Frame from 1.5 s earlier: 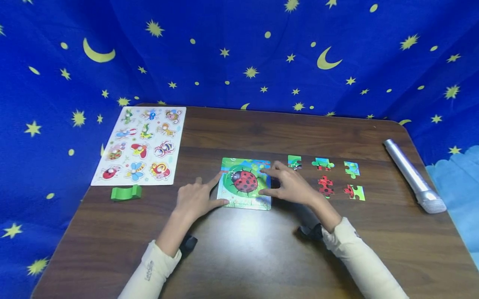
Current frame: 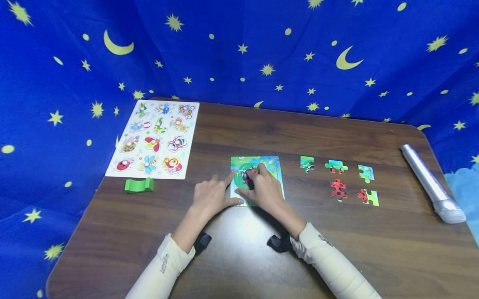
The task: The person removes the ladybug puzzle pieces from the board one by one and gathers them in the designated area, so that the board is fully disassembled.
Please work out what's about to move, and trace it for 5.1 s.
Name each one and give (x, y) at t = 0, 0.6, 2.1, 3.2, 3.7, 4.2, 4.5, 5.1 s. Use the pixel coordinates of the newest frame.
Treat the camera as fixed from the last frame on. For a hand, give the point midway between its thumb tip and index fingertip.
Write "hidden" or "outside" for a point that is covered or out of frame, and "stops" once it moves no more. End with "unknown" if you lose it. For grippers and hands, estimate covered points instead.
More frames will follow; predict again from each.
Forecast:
ladybug head puzzle piece: (242, 177) (243, 177) (246, 177) (306, 179) (308, 180) stops
left hand: (237, 185) (236, 185) (237, 186) (238, 186) (237, 186) (244, 189) (254, 197) (254, 198)
right hand: (240, 187) (240, 186) (243, 179) (302, 180) (305, 182) (278, 193) (271, 194) (268, 194)

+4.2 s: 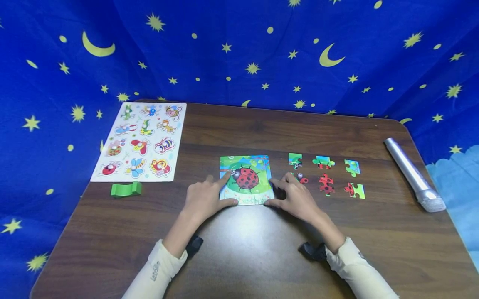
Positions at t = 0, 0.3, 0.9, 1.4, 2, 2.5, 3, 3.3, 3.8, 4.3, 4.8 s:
lime green corner puzzle piece: (263, 194) (263, 194) (264, 193) (263, 193) (263, 193) (264, 193) (264, 193) (265, 193) (271, 197) (321, 205) (353, 211)
left hand: (233, 188) (243, 196) stops
right hand: (267, 191) (260, 192) (257, 193) (257, 193) (257, 192) (258, 192) (259, 192) (258, 192) (269, 197) (319, 206) (350, 211)

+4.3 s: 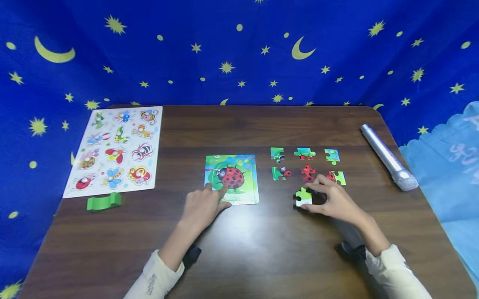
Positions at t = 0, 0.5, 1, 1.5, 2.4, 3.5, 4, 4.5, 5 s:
lime green corner puzzle piece: (303, 197) (333, 199) (342, 198) stops
green and white edge puzzle piece: (234, 196) (234, 196) (234, 196) (234, 196) (234, 196) (231, 196) (231, 195) (235, 192) (274, 192)
left hand: (229, 196) (229, 196) (228, 196) (228, 195) (217, 194) stops
right hand: (302, 198) (331, 199) (339, 198) (336, 195) (237, 194) (235, 192) (236, 191) (238, 190) (275, 192)

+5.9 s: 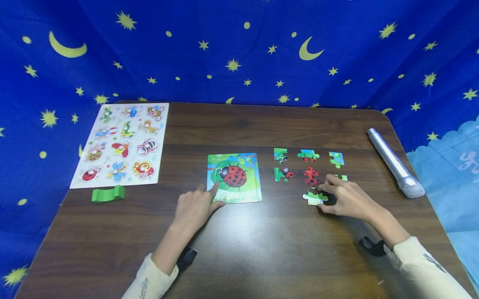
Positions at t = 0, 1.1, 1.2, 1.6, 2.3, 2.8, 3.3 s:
green and white corner puzzle piece: (222, 195) (222, 195) (222, 195) (216, 193) (217, 193) (231, 188) (270, 192)
left hand: (221, 193) (210, 192) stops
right hand: (316, 198) (223, 190) (219, 190) (215, 190) (216, 190) (229, 187) (268, 191)

